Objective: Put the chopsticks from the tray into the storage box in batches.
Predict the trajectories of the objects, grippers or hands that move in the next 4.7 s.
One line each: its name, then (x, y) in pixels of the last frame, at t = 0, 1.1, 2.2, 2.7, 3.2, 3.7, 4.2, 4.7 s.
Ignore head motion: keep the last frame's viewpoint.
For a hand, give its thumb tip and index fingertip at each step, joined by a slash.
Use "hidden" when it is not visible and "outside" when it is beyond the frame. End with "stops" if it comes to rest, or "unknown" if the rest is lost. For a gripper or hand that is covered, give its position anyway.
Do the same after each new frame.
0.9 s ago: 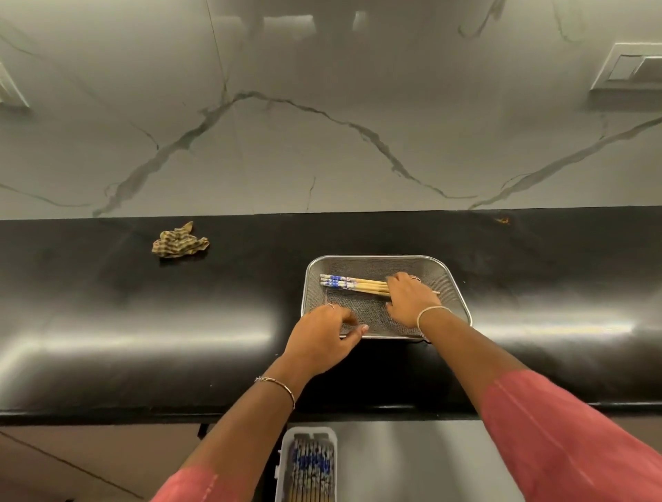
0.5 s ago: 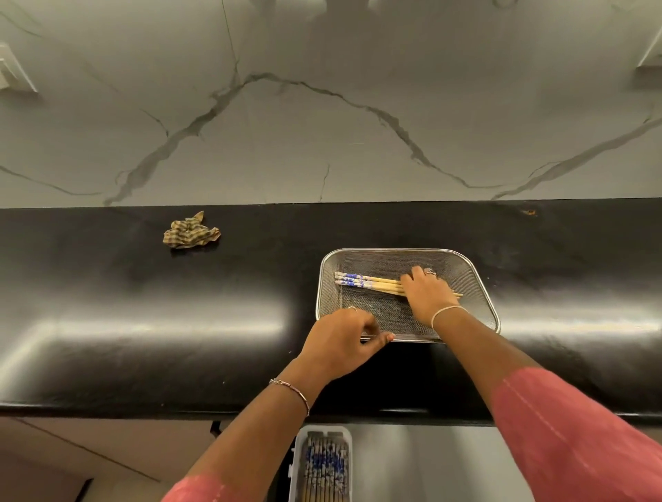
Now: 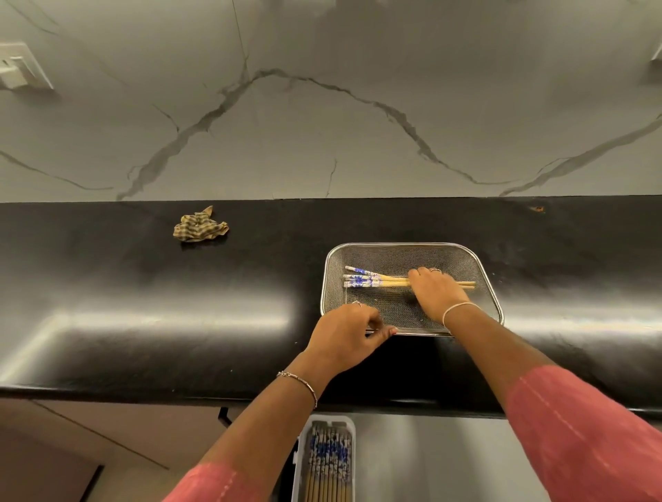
bunch of wooden chopsticks with blue-white tops: (408, 282) (397, 420) (330, 494) (329, 499) outside outside outside outside
left hand: (395, 326)/(380, 325) (397, 399)/(408, 387) (339, 472)/(344, 458) (339, 491)/(344, 476) outside/(342, 494) outside outside outside
right hand: (424, 284)/(414, 277) (393, 441)/(377, 445) outside outside outside outside outside outside

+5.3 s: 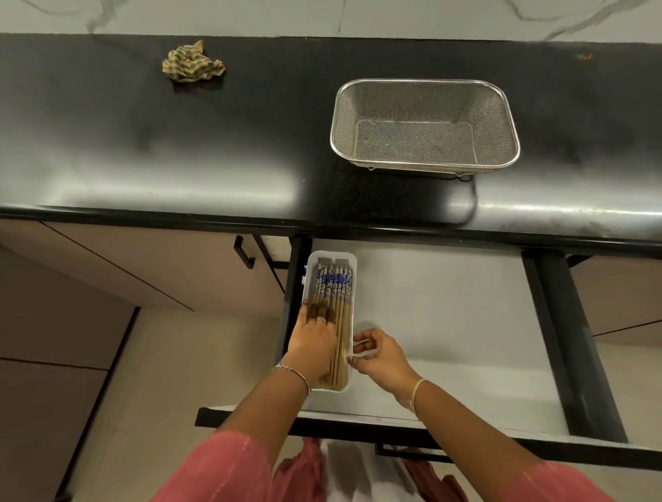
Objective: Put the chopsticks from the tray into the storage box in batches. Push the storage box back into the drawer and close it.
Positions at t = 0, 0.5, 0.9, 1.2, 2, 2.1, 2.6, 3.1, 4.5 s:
kitchen drawer with black handle: (430, 344) (430, 344) (430, 344) (430, 344) (430, 344) (430, 344) (430, 344) (430, 344) (406, 263)
left hand: (328, 354)/(326, 325) (335, 363)/(335, 323) (335, 372)/(343, 313) (339, 372)/(348, 309) (344, 361)/(330, 308) (352, 374)/(332, 322) (390, 490)/(356, 426) (397, 496)/(364, 438) (382, 296)/(370, 254)
right hand: (345, 358)/(352, 341) (346, 359)/(352, 341) (344, 348)/(352, 335) (346, 345)/(353, 331) (371, 358)/(367, 349) (388, 368)/(382, 361) (488, 486)/(478, 487) (466, 489)/(492, 441) (460, 297)/(472, 251)

